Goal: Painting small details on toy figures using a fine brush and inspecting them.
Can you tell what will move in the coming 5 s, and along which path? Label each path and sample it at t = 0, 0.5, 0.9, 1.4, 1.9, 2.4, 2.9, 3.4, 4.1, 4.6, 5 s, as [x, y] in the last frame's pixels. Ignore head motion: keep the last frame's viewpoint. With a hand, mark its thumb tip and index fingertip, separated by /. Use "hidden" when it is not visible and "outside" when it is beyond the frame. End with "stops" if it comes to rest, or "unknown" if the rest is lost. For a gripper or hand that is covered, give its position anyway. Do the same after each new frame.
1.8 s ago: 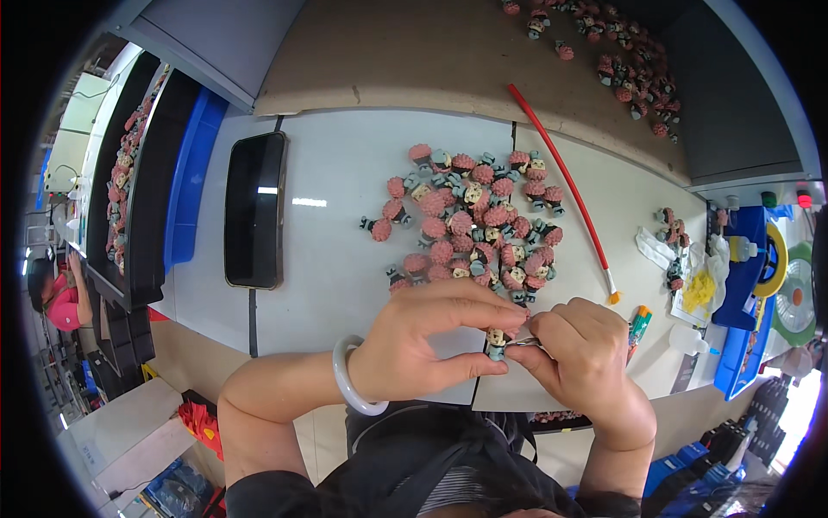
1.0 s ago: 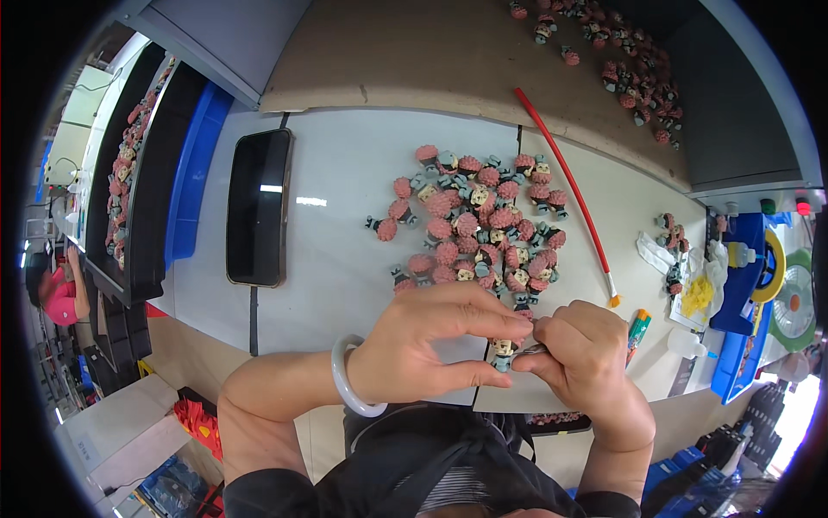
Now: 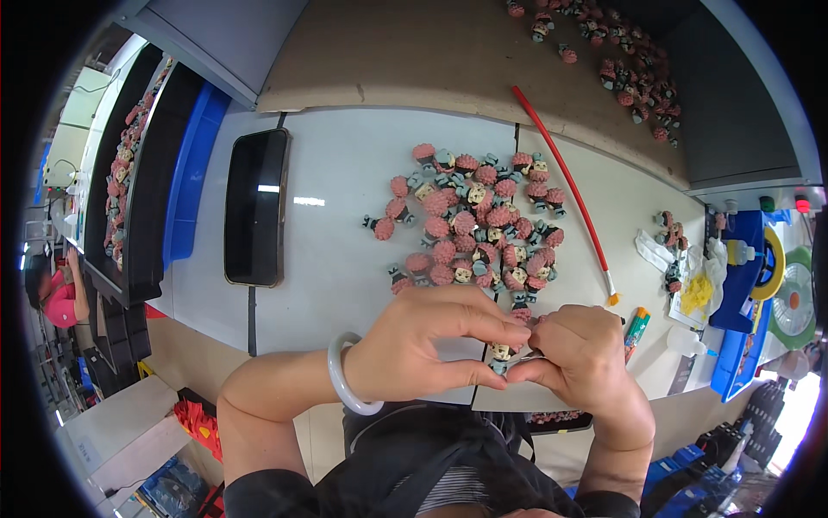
red-handled paintbrush: [572, 189] [572, 189] [572, 189] [572, 189] [572, 189] [572, 189] [592, 175] [690, 333] [631, 172] [573, 197] [573, 197]
small metal craft knife: [528, 355] [527, 353] [525, 354] [527, 366] [527, 361] [525, 359] [607, 260] [649, 336] [628, 266] [577, 326] [582, 345]
pink-haired toy figure: [499, 355] [500, 353] [497, 355] [502, 364] [501, 365] [498, 362] [489, 324] [491, 332] [503, 332] [509, 353] [504, 340]
left hand: [497, 392]/[522, 339] [495, 390]/[519, 333] [493, 390]/[517, 336] [497, 399]/[522, 351] [498, 396]/[520, 349] [497, 393]/[516, 352] [494, 353]/[501, 300] [496, 350]/[501, 314] [493, 368]/[512, 324] [491, 386]/[515, 341] [492, 378]/[514, 329]
right hand: [502, 384]/[543, 352] [499, 377]/[546, 349] [498, 379]/[539, 348] [502, 390]/[537, 357] [501, 386]/[548, 355] [503, 385]/[551, 354] [609, 268]/[615, 255] [588, 322]/[603, 321] [632, 277]/[637, 267] [549, 323]/[570, 324] [553, 349]/[573, 330]

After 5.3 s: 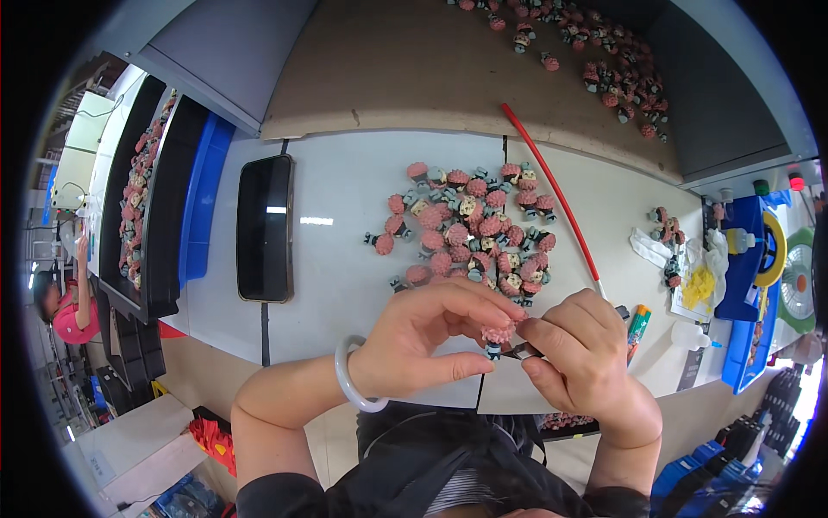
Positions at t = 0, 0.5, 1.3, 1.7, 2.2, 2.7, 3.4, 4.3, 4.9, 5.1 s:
red-handled paintbrush: [564, 201] [564, 201] [564, 201] [564, 201] [564, 201] [564, 201] [564, 201] [677, 344] [697, 346] [693, 358]
small metal craft knife: [524, 351] [526, 349] [525, 338] [520, 340] [523, 349] [521, 344] hidden [646, 349] [673, 351] [664, 363]
pink-haired toy figure: [495, 339] [498, 335] [494, 336] [492, 336] [493, 345] [492, 342] [489, 332] [488, 324] [495, 320] [499, 319]
left hand: [488, 379]/[501, 325] [488, 376]/[500, 320] [492, 369]/[511, 317] [492, 370]/[511, 317] [492, 379]/[514, 329] [492, 377]/[511, 326] [490, 367]/[503, 316] [492, 345]/[501, 305] [487, 356]/[504, 302] [490, 353]/[508, 294]
right hand: [521, 360]/[531, 334] [519, 357]/[523, 329] [520, 344]/[531, 326] [519, 345]/[529, 328] [516, 361]/[527, 351] [519, 350]/[537, 333] [564, 301]/[574, 292] [592, 333]/[598, 330] [629, 315]/[630, 313] [624, 334]/[622, 328]

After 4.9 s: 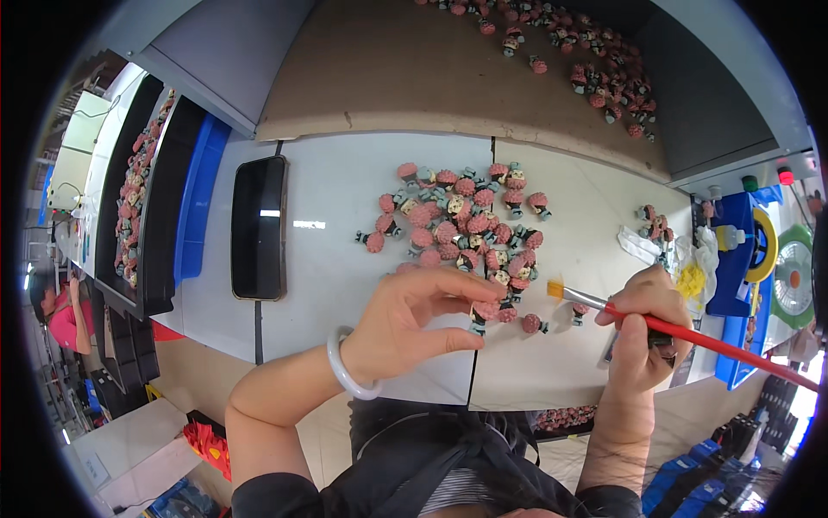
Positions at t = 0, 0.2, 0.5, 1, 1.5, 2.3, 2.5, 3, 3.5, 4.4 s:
red-handled paintbrush: [683, 334] [678, 345] [636, 377] [635, 382] [593, 185] [557, 210] stops
small metal craft knife: [660, 341] [651, 353] [613, 384] [592, 386] [598, 272] [592, 263] [615, 244] [617, 217] [580, 259] [564, 280]
pink-haired toy figure: [483, 315] [486, 313] [486, 313] [484, 315] [480, 318] [148, 179] hidden hidden hidden hidden
pink-haired toy figure: [580, 311] [580, 311] [580, 311] [580, 311] [580, 311] [580, 311] [580, 311] [541, 314] [499, 317] [482, 321]
left hand: [476, 350]/[491, 296] [478, 346]/[495, 289] [476, 344]/[491, 289] [478, 349]/[477, 297] [476, 343]/[477, 295] [139, 195]/[139, 165] [97, 196]/[84, 183] [594, 361]/[608, 357] [480, 319]/[497, 290] [474, 356]/[483, 301]
right hand: [615, 307]/[615, 304] [610, 325]/[608, 319] [560, 355]/[555, 345] [559, 345]/[561, 342] [603, 278]/[611, 270] [590, 272]/[597, 254] [602, 254]/[612, 240] [609, 222]/[619, 216] [569, 261]/[581, 251] [550, 285]/[559, 272]

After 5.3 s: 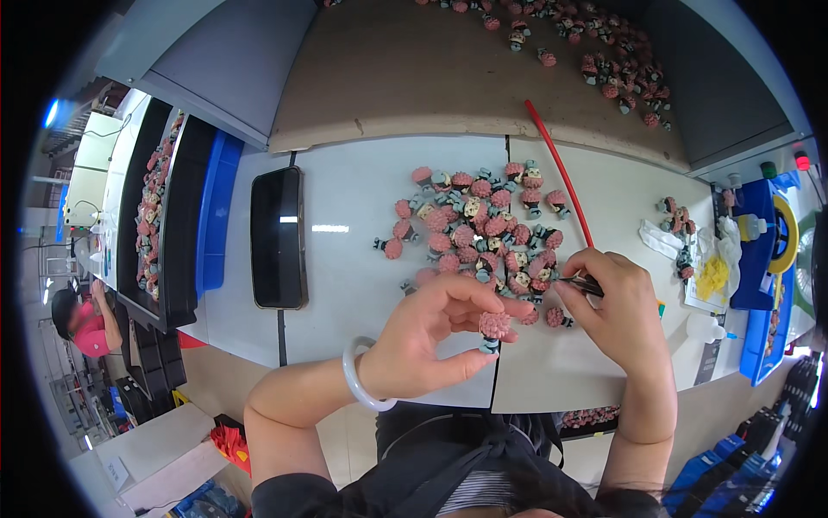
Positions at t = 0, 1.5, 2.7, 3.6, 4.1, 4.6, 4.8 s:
small metal craft knife: [583, 284] [594, 261] [596, 265] [533, 342] [536, 338] [531, 344] [530, 346]
pink-haired toy figure: hidden hidden [493, 305] [505, 325] [509, 333] [508, 341] [507, 343]
left hand: [487, 363]/[491, 310] [127, 237]/[109, 223] [494, 337]/[508, 273] [505, 362]/[514, 293] [513, 373]/[519, 310] [505, 366]/[515, 319] [506, 369]/[514, 323]
right hand: [569, 290]/[578, 276] [581, 276]/[603, 258] [582, 277]/[602, 260] [529, 347]/[538, 329] [510, 356]/[537, 331] [510, 360]/[537, 340] [511, 363]/[537, 340]

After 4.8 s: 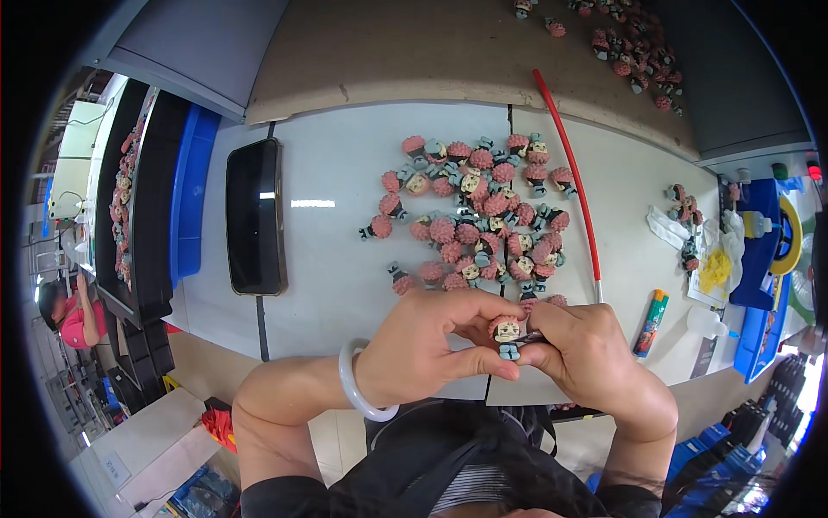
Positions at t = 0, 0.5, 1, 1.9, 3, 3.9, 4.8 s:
small metal craft knife: [532, 338] [534, 337] [530, 337] [531, 337] [522, 342] [550, 335] [529, 342]
left hand: [506, 364]/[516, 313] [508, 369]/[512, 310] [505, 376]/[501, 314] [515, 376]/[520, 303] [502, 386]/[508, 323] [504, 389]/[513, 317] [500, 376]/[508, 308]
right hand: [511, 357]/[539, 331] [509, 356]/[547, 330] [510, 353]/[546, 330] [507, 356]/[544, 331] [503, 360]/[538, 333] [518, 366]/[532, 335] [529, 350]/[528, 310]

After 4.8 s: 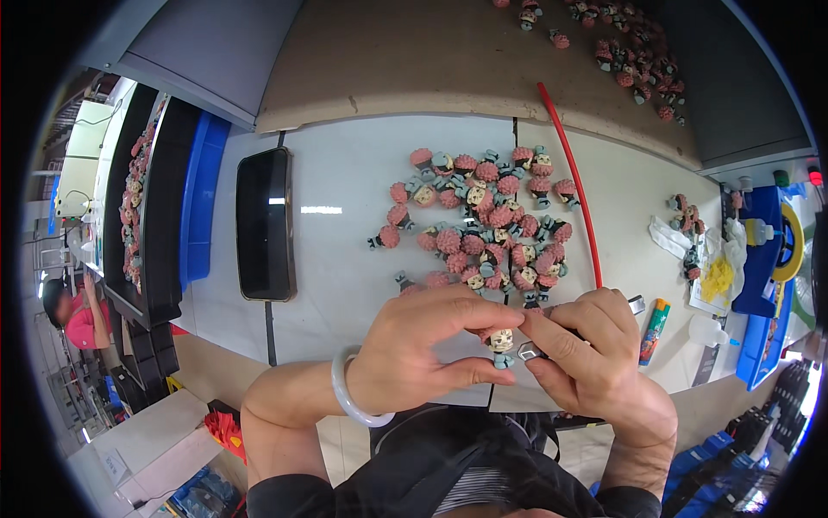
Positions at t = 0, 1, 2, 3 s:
red-handled paintbrush: [581, 190] [581, 190] [581, 190] [649, 306]
small metal craft knife: [532, 351] [549, 338] [522, 342] [670, 318]
pink-haired toy figure: [501, 346] [501, 335] [504, 341] [505, 325]
left hand: [503, 384]/[511, 318] [504, 371]/[513, 302] [504, 377]/[516, 313] [498, 353]/[506, 303]
right hand: [531, 359]/[530, 320] [536, 342]/[542, 319] [527, 345]/[539, 341] [634, 298]/[643, 289]

